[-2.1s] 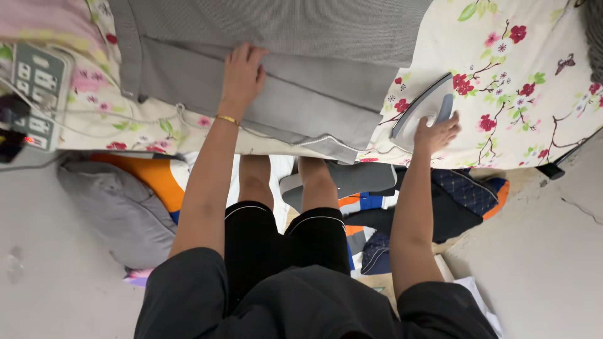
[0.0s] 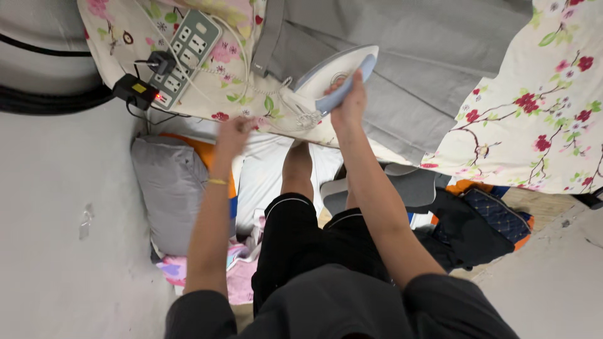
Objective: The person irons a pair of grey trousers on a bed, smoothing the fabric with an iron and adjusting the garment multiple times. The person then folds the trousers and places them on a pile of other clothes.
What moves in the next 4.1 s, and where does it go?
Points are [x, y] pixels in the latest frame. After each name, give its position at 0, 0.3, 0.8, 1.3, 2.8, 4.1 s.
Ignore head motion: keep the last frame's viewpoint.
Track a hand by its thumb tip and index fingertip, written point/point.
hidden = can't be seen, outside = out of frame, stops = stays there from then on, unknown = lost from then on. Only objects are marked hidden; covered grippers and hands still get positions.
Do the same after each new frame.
white and blue iron: [335, 79] [289, 66] [329, 81] [351, 98] [477, 140] [470, 141]
left hand: [254, 124]/[253, 125] [255, 86]/[255, 67] [265, 54]/[254, 44] [256, 49]/[250, 43] [437, 122]/[434, 115] [371, 97]/[367, 76]
right hand: [361, 70]/[350, 76] [294, 60]/[293, 69] [327, 79]/[326, 84] [356, 93]/[353, 99] [440, 147]/[456, 145] [463, 146]/[457, 148]

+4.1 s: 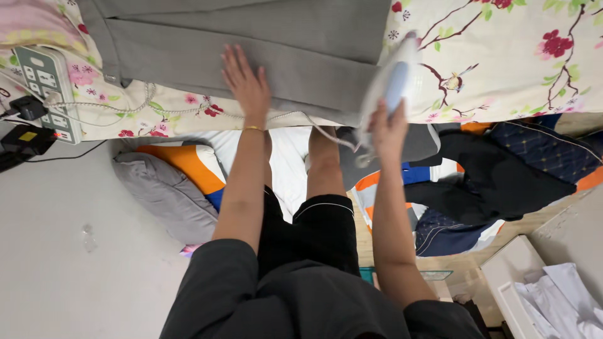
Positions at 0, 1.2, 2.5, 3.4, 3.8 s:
white and blue iron: [390, 91] [362, 78] [322, 29] [256, 17] outside
left hand: [262, 66]/[237, 45] [261, 56]/[217, 39] [123, 7]/[110, 8] [110, 1]/[116, 9] [114, 9]/[120, 15]
right hand: [381, 101]/[383, 102] [355, 82]/[368, 82] [311, 46]/[331, 39] [246, 31]/[268, 37] outside/[120, 1]

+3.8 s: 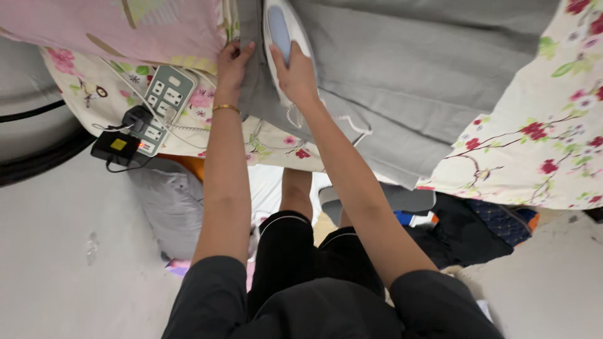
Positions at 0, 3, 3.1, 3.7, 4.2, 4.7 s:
white and blue iron: [285, 47] [421, 64] [421, 64] [421, 64] [421, 64] [440, 72]
grey pleated garment: [386, 71] [371, 78] [375, 81] [375, 72] [374, 64] [374, 64]
right hand: [273, 43]/[284, 51] [477, 99]/[482, 98] [483, 100]/[496, 93] unknown

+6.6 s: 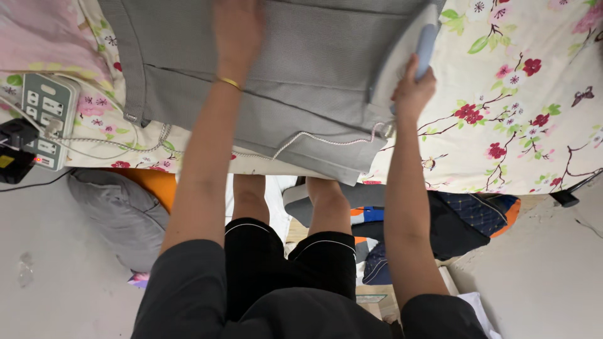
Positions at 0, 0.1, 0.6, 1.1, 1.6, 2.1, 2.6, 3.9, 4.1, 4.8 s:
white and blue iron: [405, 64] [417, 62] outside outside outside outside [440, 32] [430, 155] stops
grey pleated garment: [273, 66] [273, 66] [273, 66] [273, 66] [273, 66] [273, 66] [273, 66] [314, 83] [348, 131] [413, 333]
left hand: [263, 11]/outside [300, 39]/[294, 0] [317, 75]/[323, 32] outside outside outside [134, 1]/[125, 11] [199, 99]/[170, 84] [281, 163]/[260, 146] outside
right hand: [415, 53]/[408, 71] [426, 55]/[419, 75] outside outside outside outside [465, 13]/[476, 27] [309, 179]/[333, 156] [260, 221]/[292, 211] outside

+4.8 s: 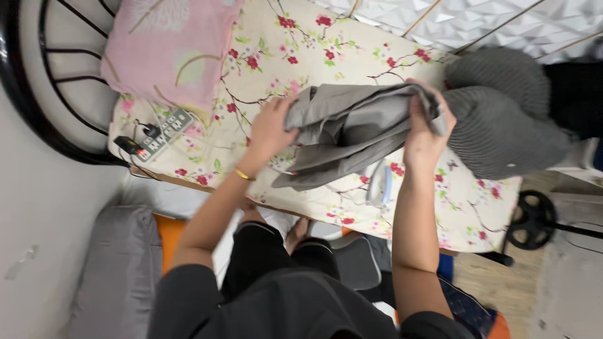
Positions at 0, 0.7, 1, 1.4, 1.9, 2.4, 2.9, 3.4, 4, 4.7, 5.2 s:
white and blue iron: [380, 184] [380, 184] [380, 184] [380, 184] [380, 184] [380, 184] [380, 184] [380, 185] [295, 126] [343, 135] [367, 135]
grey pleated garment: [358, 127] [359, 109] [390, 83] [458, 124] [321, 156] [274, 160] [270, 151] stops
left hand: [294, 131]/[294, 101] outside/[304, 6] unknown
right hand: [414, 101]/[415, 87] [499, 109]/[512, 98] [561, 95]/[566, 92] [560, 198]/[566, 203] [257, 202]/[250, 184] [211, 199]/[205, 183] [316, 164]/[321, 154] [381, 189]/[388, 190] [297, 134]/[302, 128] [345, 143]/[353, 145] [373, 141]/[376, 144]

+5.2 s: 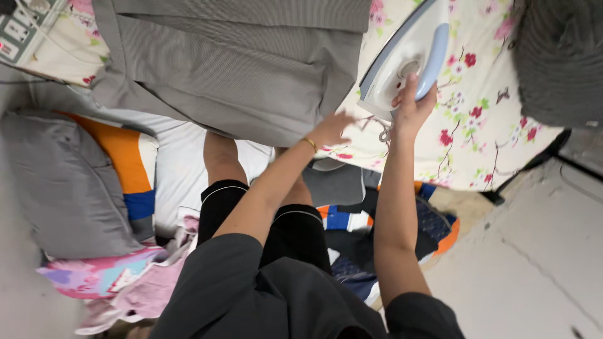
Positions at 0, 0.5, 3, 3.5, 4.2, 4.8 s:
white and blue iron: [407, 58] [390, 58] stops
grey pleated garment: [231, 57] [231, 57] [246, 36] [243, 27] [262, 24] [246, 21]
left hand: [348, 138]/[355, 118] [276, 61]/[277, 49] unknown
right hand: [414, 73]/[415, 76] [392, 60]/[409, 59] [370, 16]/[372, 19] [363, 10]/outside outside outside

